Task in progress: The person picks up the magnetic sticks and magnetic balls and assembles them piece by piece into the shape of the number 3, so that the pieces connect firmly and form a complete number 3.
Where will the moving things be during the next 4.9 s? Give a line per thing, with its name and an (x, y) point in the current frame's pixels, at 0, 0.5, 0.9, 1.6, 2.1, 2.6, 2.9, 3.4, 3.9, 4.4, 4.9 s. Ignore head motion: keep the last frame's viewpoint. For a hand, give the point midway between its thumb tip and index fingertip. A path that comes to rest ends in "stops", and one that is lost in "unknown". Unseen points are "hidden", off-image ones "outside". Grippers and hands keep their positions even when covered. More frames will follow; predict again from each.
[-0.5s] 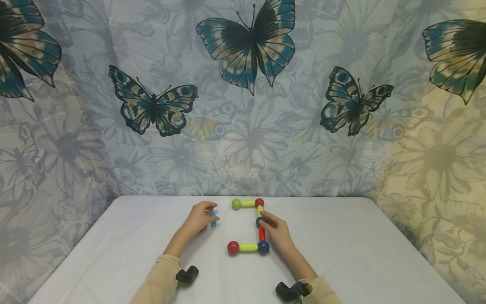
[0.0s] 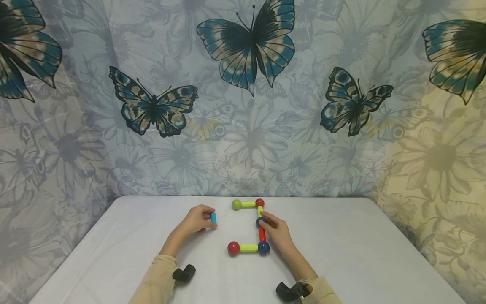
light blue magnetic stick: (214, 220) (213, 212) (215, 208) (228, 214) (237, 220) (242, 222) (246, 222) stops
left hand: (222, 220) (220, 213) (221, 208) (235, 214) (244, 220) (253, 223) (257, 223) (259, 224) (259, 222) (259, 222) (255, 218)

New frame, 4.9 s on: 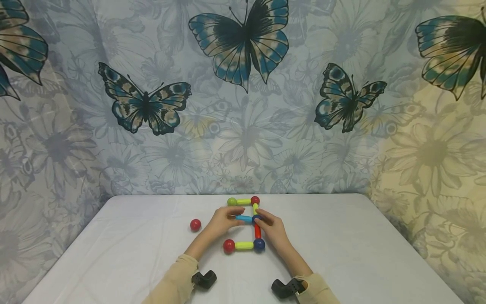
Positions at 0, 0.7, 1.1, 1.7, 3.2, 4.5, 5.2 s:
red magnetic ball: (195, 225) (195, 225) (195, 225) (196, 223) (217, 215) (231, 218) (230, 220)
left hand: (251, 216) (230, 212) (218, 218) (208, 225) (227, 215) (240, 218) (240, 221)

